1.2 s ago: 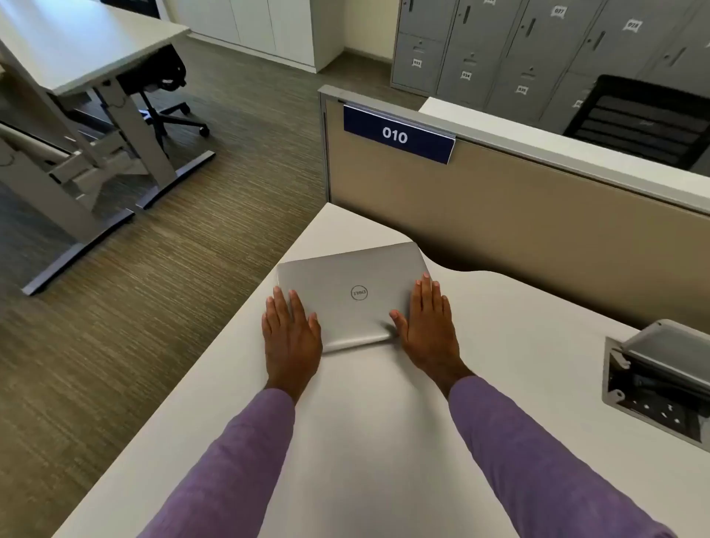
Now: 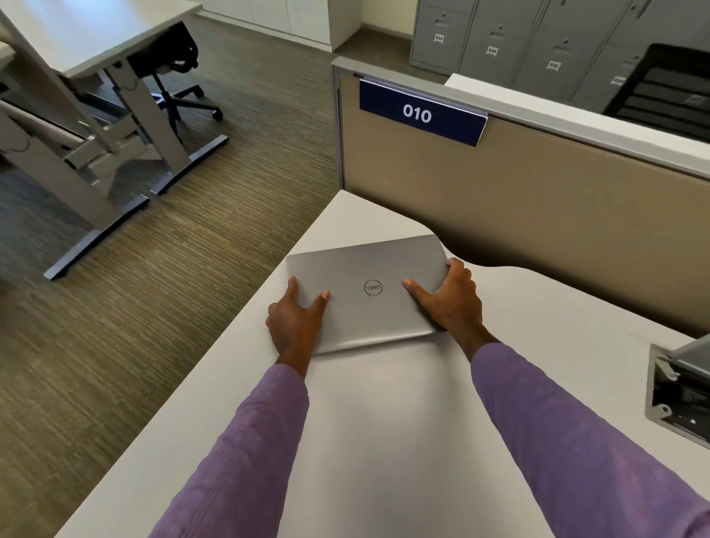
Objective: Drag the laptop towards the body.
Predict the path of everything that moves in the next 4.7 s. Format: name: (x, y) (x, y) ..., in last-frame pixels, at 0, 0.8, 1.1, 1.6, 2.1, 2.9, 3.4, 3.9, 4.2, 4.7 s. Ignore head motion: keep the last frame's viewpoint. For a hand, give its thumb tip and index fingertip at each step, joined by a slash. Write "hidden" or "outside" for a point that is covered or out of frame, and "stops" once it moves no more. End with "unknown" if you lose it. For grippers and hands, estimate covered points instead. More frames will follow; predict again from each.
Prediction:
silver Dell laptop: (372, 291) (388, 323) (398, 358) (426, 439) outside outside outside outside outside outside
left hand: (326, 291)/(290, 278) (332, 323)/(286, 298) (337, 360)/(287, 329) (351, 441)/(295, 394) outside/(327, 475) outside outside outside outside outside
right hand: (406, 282)/(446, 266) (433, 316)/(483, 293) (448, 352)/(502, 324) (487, 440)/(550, 402) outside/(604, 528) outside outside outside outside outside

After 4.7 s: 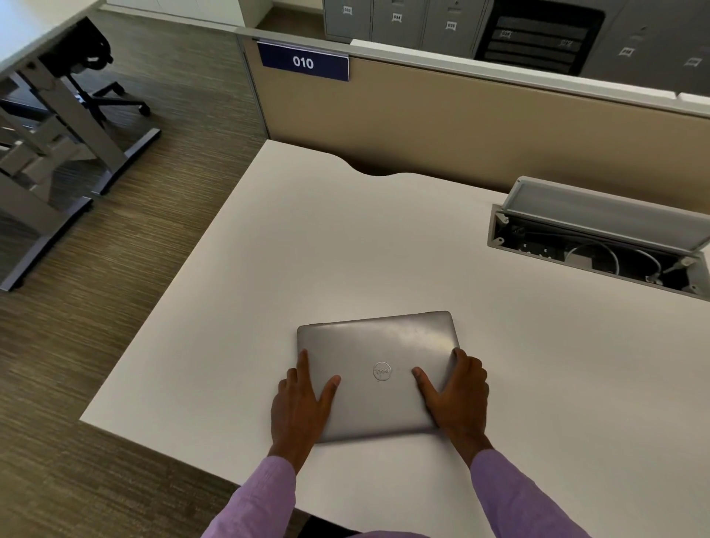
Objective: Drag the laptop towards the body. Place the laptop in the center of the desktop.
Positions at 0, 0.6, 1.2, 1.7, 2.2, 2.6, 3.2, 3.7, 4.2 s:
silver Dell laptop: (382, 373) (381, 373) (389, 366) (412, 377) (414, 382) stops
left hand: (335, 377)/(300, 352) (347, 372)/(300, 362) (353, 357)/(310, 332) (376, 362)/(337, 331) (381, 365)/(342, 336) (380, 368)/(342, 339) (379, 368)/(341, 344) (377, 366)/(334, 333) (389, 366)/(367, 324)
right hand: (417, 372)/(456, 357) (414, 361)/(456, 343) (426, 360)/(471, 351) (451, 376)/(499, 374) (453, 383)/(498, 381) (450, 386)/(495, 384) (449, 384)/(493, 385) (450, 385)/(495, 389) (457, 375)/(485, 351)

